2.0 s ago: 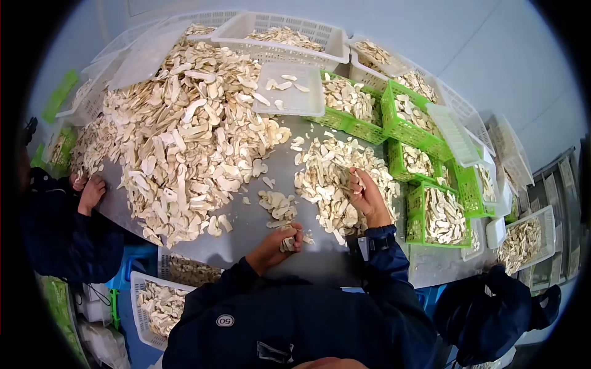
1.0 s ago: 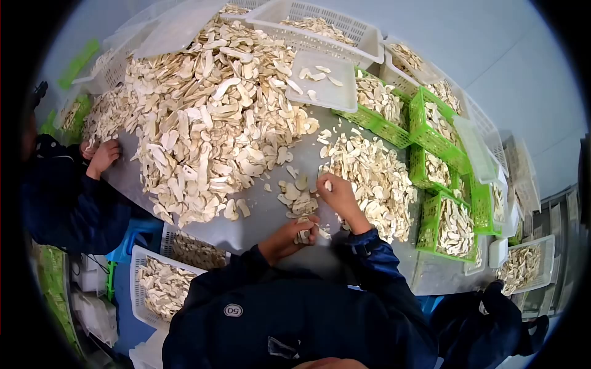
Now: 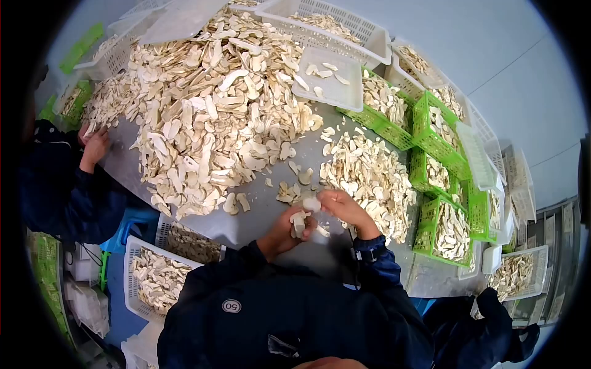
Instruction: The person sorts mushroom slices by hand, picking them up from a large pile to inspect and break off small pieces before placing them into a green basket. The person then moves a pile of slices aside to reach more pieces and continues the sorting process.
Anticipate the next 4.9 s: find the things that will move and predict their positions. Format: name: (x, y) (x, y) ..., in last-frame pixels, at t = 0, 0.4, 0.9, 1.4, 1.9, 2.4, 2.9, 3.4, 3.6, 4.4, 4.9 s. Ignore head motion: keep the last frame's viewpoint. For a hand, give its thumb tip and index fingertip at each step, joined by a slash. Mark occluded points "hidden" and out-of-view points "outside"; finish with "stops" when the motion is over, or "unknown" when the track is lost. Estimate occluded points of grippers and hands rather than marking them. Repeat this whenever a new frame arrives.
handful of mushroom slices: (298, 223) (301, 237) (305, 237) (306, 237) (307, 229) (305, 235) stops
small cluster of mushroom slices: (290, 194) (290, 194) (294, 203) (305, 204) stops
small rounded mushroom slice: (306, 176) (306, 176) (306, 176) (307, 177) (330, 183) hidden hidden hidden hidden hidden hidden
white mushroom slice with flared end: hidden hidden hidden hidden hidden hidden hidden hidden hidden (369, 196) (388, 184)
left hand: (303, 209)/(315, 213) (312, 224)/(321, 226) (317, 239)/(325, 229) (316, 242)/(326, 227) (314, 237)/(322, 230) (313, 236)/(323, 231) (312, 235)/(321, 229) stops
right hand: (320, 196)/(317, 202) (311, 201)/(312, 194) (305, 206)/(306, 195) (311, 183)/(312, 169) (332, 186)/(329, 191) (444, 209)/(441, 209) (421, 206)/(422, 205) (449, 226)/(450, 228) (440, 212)/(439, 210) (376, 200)/(371, 197) (397, 188)/(391, 189)

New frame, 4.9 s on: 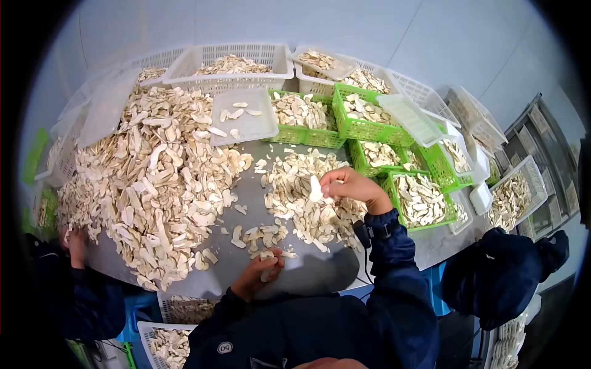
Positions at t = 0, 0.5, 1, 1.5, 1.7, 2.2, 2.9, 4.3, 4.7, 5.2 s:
white mushroom slice with flared end: (316, 189) (313, 163) (276, 210) (319, 175) (352, 123) hidden hidden hidden hidden hidden
right hand: (325, 189)/(321, 192) (322, 167)/(320, 170) (284, 208)/(282, 208) (329, 176)/(327, 179) (357, 133)/(354, 134) (360, 123)/(347, 124) (306, 178)/(284, 186) (332, 149)/(330, 148) (293, 208)/(297, 203) (296, 205)/(291, 199)

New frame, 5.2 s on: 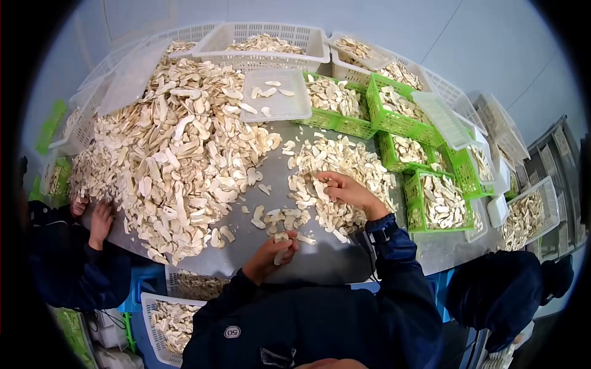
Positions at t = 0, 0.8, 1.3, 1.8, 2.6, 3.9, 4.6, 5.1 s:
handful of mushroom slices: (281, 246) (281, 246) (282, 247) (282, 247) (257, 233) (268, 243) (259, 242) (258, 242)
small cluster of mushroom slices: (285, 219) (285, 219) (285, 219) (285, 219) (285, 222) (308, 244) hidden hidden
elongated white mushroom slice: (320, 189) (347, 183) (435, 177) hidden hidden hidden hidden hidden
left hand: (289, 242)/(295, 235) (289, 242)/(295, 235) (290, 243)/(296, 236) (288, 242)/(295, 235) (261, 224)/(255, 212) (271, 235)/(278, 226) (252, 232)/(266, 223) (252, 233)/(265, 226)
right hand: (325, 191)/(319, 185) (351, 181)/(349, 189) (440, 177)/(435, 180) (377, 187)/(377, 186) (343, 202)/(345, 202) (326, 201)/(330, 207) (294, 262)/(283, 254) (303, 184)/(299, 175)

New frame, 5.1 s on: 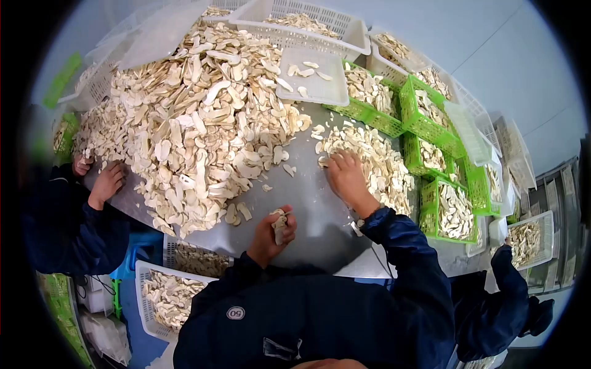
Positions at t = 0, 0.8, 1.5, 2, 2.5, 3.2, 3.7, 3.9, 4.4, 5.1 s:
handful of mushroom slices: (279, 225) (280, 225) (280, 227) (281, 227) (295, 215) stops
broad mushroom slice: hidden (294, 118) (304, 172) (331, 193) (312, 219) (308, 212) stops
left hand: (275, 215)/(289, 209) (279, 214)/(291, 209) (282, 216)/(292, 211) (288, 222)/(295, 211) (310, 221)/(312, 212) (306, 214)/(306, 206) (307, 216)/(308, 206) (307, 217)/(308, 208) (309, 220)/(309, 213) (306, 219)/(306, 209)
right hand: (332, 171)/(329, 162) (298, 121)/(307, 116) (304, 165)/(307, 168) (340, 195)/(338, 189) (319, 209)/(311, 208) (317, 221)/(316, 226) (318, 221)/(316, 227) (318, 220)/(317, 227) stops

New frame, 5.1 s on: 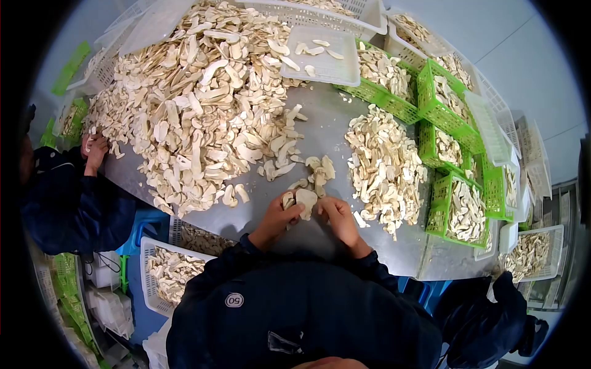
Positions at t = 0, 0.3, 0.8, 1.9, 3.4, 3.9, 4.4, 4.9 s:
broad mushroom slice: (306, 203) (352, 185) hidden hidden hidden hidden hidden hidden
narrow mushroom slice: hidden (319, 186) (319, 185) (305, 200) (303, 214) (301, 212) (292, 214) hidden
left hand: (303, 206)/(305, 195) (300, 203)/(301, 195) (300, 203)/(302, 197) (303, 207)/(306, 196) (304, 209)/(310, 207) (299, 204)/(308, 200) (290, 201)/(301, 192) (294, 206)/(300, 191)
right hand: (318, 205)/(316, 212) (351, 193)/(347, 200) (316, 189)/(330, 181) (309, 213)/(310, 215) (308, 207)/(304, 196) (321, 197)/(319, 188) (324, 195)/(324, 185) (328, 179)/(328, 169)

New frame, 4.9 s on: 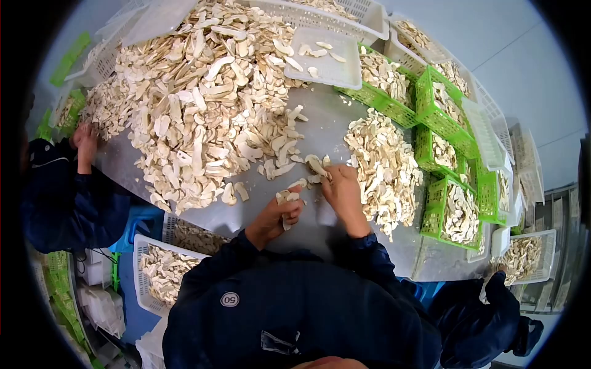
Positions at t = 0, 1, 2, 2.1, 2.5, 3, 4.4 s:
handful of mushroom slices: (287, 205) (285, 203) (288, 201) (289, 201) (285, 201) (276, 205) (267, 201)
brown-edged mushroom slice: hidden (329, 162) (329, 162) (327, 163) (326, 162) (317, 167) hidden
left hand: (295, 205)/(301, 190) (290, 201)/(295, 183) (288, 196)/(290, 179) (289, 197)/(291, 179) (289, 200)/(290, 180) (281, 204)/(284, 186) (270, 199)/(270, 181)
right hand: (328, 179)/(329, 170) (309, 177)/(305, 169) (324, 184)/(318, 180) (332, 177)/(330, 171) (336, 172)/(338, 165) (317, 174)/(317, 162) (290, 190)/(291, 183)

